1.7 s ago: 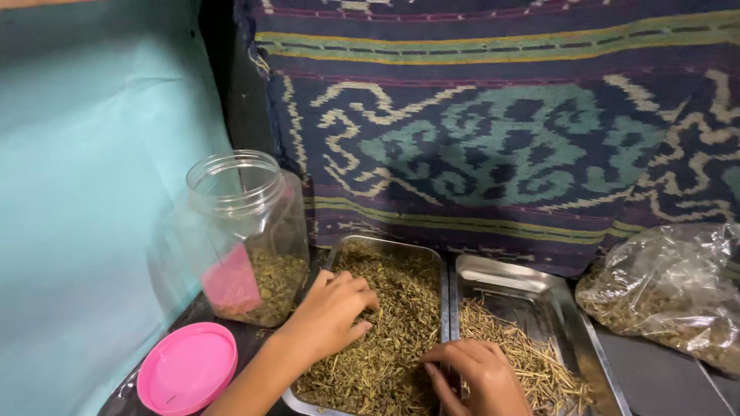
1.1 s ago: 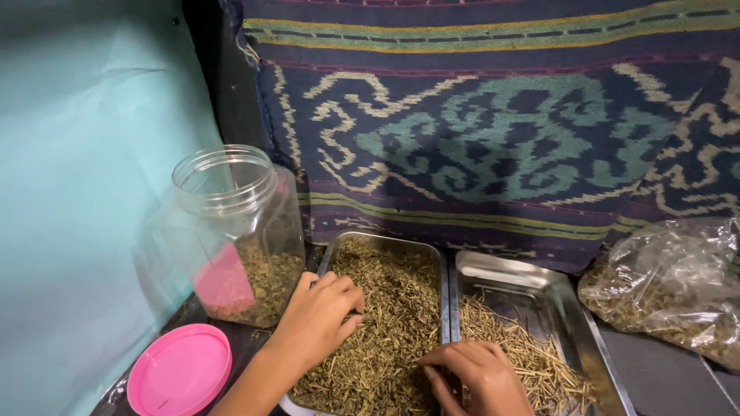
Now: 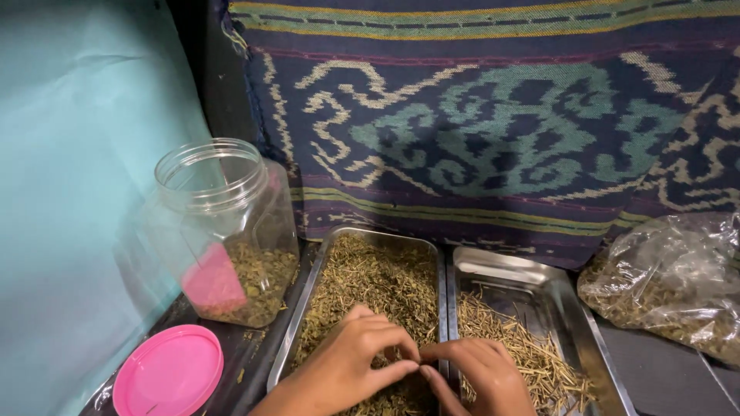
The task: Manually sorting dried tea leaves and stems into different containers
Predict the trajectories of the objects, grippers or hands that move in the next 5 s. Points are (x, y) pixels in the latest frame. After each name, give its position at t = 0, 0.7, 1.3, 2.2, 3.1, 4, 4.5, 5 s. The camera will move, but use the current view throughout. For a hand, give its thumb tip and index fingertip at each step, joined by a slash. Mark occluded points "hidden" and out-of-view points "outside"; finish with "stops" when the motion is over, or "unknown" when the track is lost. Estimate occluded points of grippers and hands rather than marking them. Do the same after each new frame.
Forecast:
pinch of dried tea leaves: (414, 359) (243, 231) hidden hidden hidden hidden hidden hidden
dried tea stem: hidden hidden hidden hidden hidden hidden (380, 318) (394, 300)
left hand: (419, 372)/(416, 361) (298, 217)/(300, 219) (288, 210)/(298, 205) (368, 284)/(376, 266) (354, 261)/(357, 259) (362, 268)/(363, 267) (370, 281)/(366, 285) (391, 310)/(386, 293)
right hand: (421, 369)/(422, 357) (423, 360)/(416, 367) (419, 368)/(420, 364) (418, 369)/(418, 368) (373, 408)/(331, 314) (404, 292)/(402, 297) (385, 328)/(385, 318) (403, 302)/(399, 310)

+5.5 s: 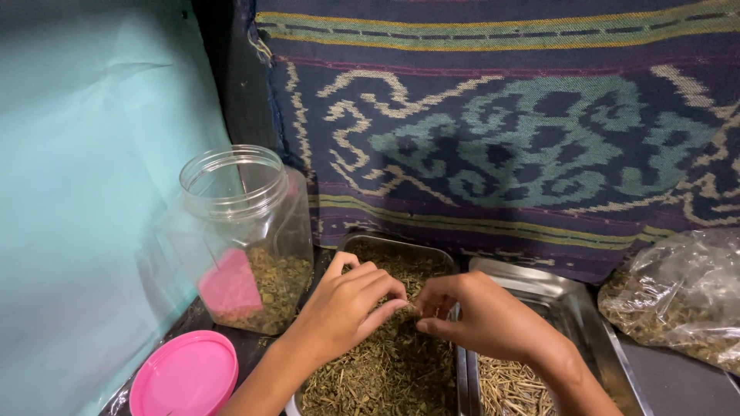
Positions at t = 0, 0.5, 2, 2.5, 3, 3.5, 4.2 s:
pinch of dried tea leaves: (405, 302) (404, 303) (417, 318) (402, 335) (403, 327) (422, 316) (415, 309)
dried tea stem: (417, 314) (433, 307) (441, 315) (493, 305) hidden hidden hidden
left hand: (407, 303)/(401, 298) (410, 307)/(399, 301) (423, 326)/(417, 313) (407, 345)/(401, 335) (408, 335)/(401, 322) (425, 326)/(427, 305) (418, 311)/(415, 304)
right hand: (417, 329)/(420, 322) (438, 308)/(433, 317) (445, 322)/(446, 322) (503, 311)/(498, 319) (446, 334)/(440, 327) (424, 315)/(421, 320) (438, 330)/(436, 332)

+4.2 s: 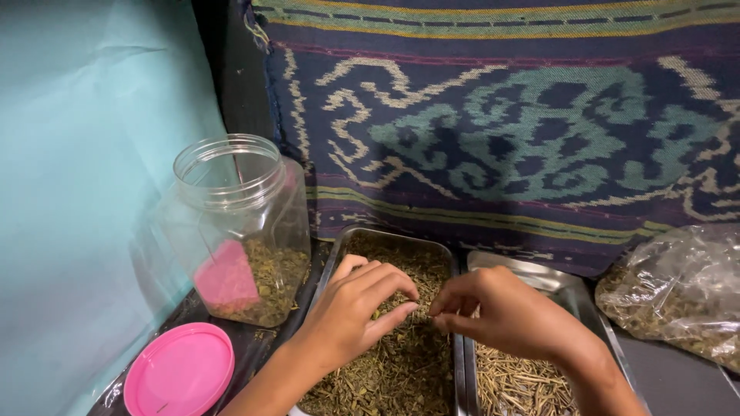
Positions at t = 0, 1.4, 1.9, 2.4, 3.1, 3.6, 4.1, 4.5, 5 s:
pinch of dried tea leaves: (413, 302) (377, 313) (359, 288) (234, 161) hidden hidden hidden hidden hidden
dried tea stem: hidden hidden hidden hidden hidden hidden (415, 349) (418, 330) (425, 324)
left hand: (416, 304)/(412, 297) (379, 331)/(377, 315) (360, 298)/(367, 292) (226, 166)/(234, 168) (378, 274)/(398, 259) (365, 278)/(384, 261) (369, 278)/(387, 262) (407, 310)/(410, 302) (414, 330)/(425, 319)
right hand: (435, 324)/(433, 326) (440, 344)/(441, 349) (435, 333)/(429, 324) (430, 342)/(421, 332) (426, 364)/(386, 321) (414, 334)/(407, 326) (423, 356)/(422, 352) (433, 335)/(426, 341) (423, 334)/(432, 334)

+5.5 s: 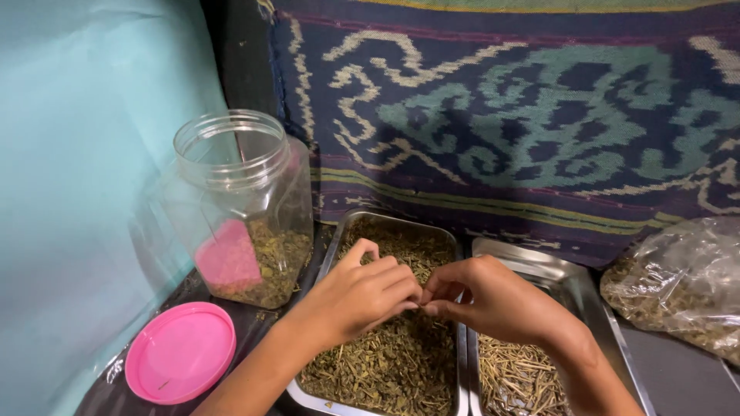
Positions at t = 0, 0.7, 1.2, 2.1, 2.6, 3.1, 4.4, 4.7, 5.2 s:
dried tea stem: (421, 305) (469, 293) (544, 306) hidden hidden hidden hidden hidden hidden
left hand: (414, 305)/(411, 297) (414, 290)/(408, 283) (406, 282)/(401, 279) (401, 282)/(399, 276) (400, 282)/(398, 279) (378, 252)/(384, 245) (412, 300)/(420, 290) (401, 319)/(389, 317) (404, 317)/(379, 318)
right hand: (427, 313)/(424, 312) (483, 294)/(485, 308) (562, 306)/(548, 312) (449, 337)/(442, 341) (431, 340)/(429, 347) (341, 363)/(345, 362) (448, 306)/(443, 313) (545, 300)/(549, 314) (436, 312)/(429, 311)

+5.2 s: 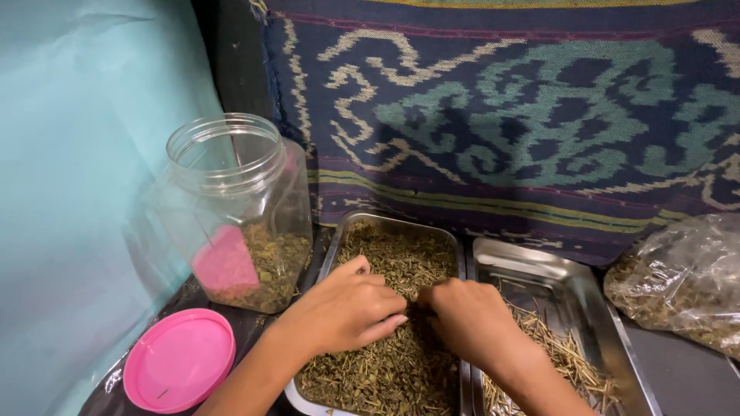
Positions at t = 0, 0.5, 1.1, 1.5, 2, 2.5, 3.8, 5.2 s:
dried tea stem: (416, 305) (420, 298) (418, 302) (485, 300) hidden hidden hidden hidden
left hand: (405, 321)/(380, 322) (414, 313)/(402, 294) (413, 300)/(401, 296) (395, 316)/(385, 321) (388, 281)/(380, 283) (383, 275)/(382, 269) (411, 289)/(408, 277) (404, 363)/(404, 354)
right hand: (438, 315)/(431, 313) (428, 307)/(422, 300) (419, 312)/(419, 310) (501, 300)/(507, 319) (419, 355)/(407, 351) (393, 379)/(393, 370) (419, 369)/(416, 347) (460, 361)/(455, 347)

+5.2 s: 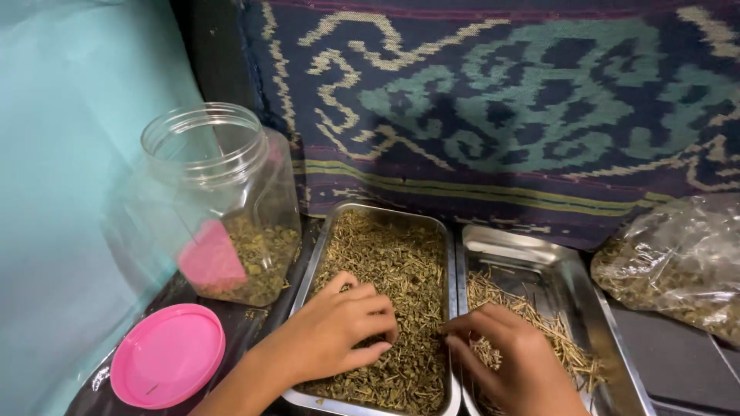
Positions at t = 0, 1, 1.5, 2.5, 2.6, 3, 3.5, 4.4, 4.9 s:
pinch of dried tea leaves: (391, 340) (379, 322) (411, 353) (213, 139) (216, 137) hidden hidden hidden hidden
left hand: (391, 349)/(392, 341) (380, 326)/(371, 318) (415, 359)/(409, 338) (206, 144)/(207, 151) (206, 148)/(215, 144) (387, 249)/(395, 237) (422, 345)/(440, 313) (187, 133)/(187, 107) (437, 334)/(433, 322)
right hand: (446, 346)/(441, 333) (421, 354)/(413, 333) (416, 358)/(417, 348) (397, 357)/(394, 351) (394, 360)/(393, 352) (378, 360)/(377, 345) (429, 339)/(424, 322) (401, 362)/(406, 359) (426, 342)/(424, 350)

